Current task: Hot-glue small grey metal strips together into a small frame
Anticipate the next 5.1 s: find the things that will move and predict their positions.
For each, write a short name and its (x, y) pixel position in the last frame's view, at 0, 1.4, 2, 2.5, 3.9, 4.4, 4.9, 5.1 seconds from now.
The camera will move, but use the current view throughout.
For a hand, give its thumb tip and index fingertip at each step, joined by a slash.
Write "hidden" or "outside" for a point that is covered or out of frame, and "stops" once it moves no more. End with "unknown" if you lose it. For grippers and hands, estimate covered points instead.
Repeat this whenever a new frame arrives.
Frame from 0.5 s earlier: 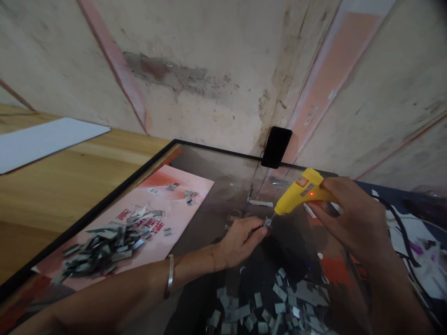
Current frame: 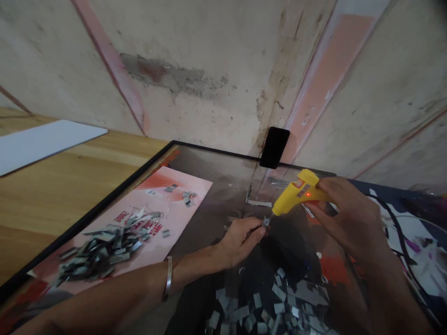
yellow hot glue gun: (300, 192) (299, 192) (299, 192) (297, 192) (322, 198) (319, 207) stops
small grey metal strip: (265, 223) (267, 223) (267, 222) (267, 222) (265, 224) (264, 224) (253, 204) (257, 198)
left hand: (264, 229)/(262, 240) (265, 230)/(262, 242) (265, 229)/(264, 240) (264, 230)/(264, 239) (265, 228)/(268, 235) (264, 223)/(270, 226) (257, 210)/(267, 211) (257, 211)/(263, 206)
right hand: (309, 200)/(313, 186) (309, 201)/(310, 187) (311, 200)/(310, 188) (309, 201)/(308, 187) (326, 207)/(327, 207) (320, 212)/(327, 211) (260, 218)/(261, 210) (263, 208)/(265, 202)

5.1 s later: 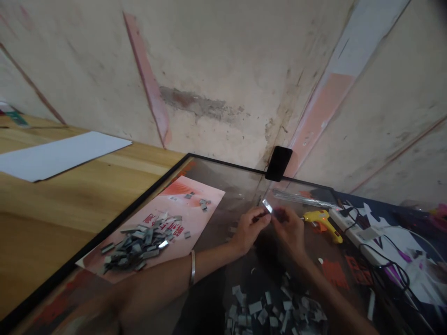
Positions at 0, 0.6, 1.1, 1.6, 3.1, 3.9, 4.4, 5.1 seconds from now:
small grey metal strip: (267, 206) (273, 194) (270, 197) (268, 196) stops
left hand: (269, 216)/(272, 213) (262, 206)/(258, 195) (259, 204)/(261, 198) stops
right hand: (272, 214)/(274, 210) (278, 197)/(277, 194) (275, 201)/(275, 197) (273, 200)/(273, 196) stops

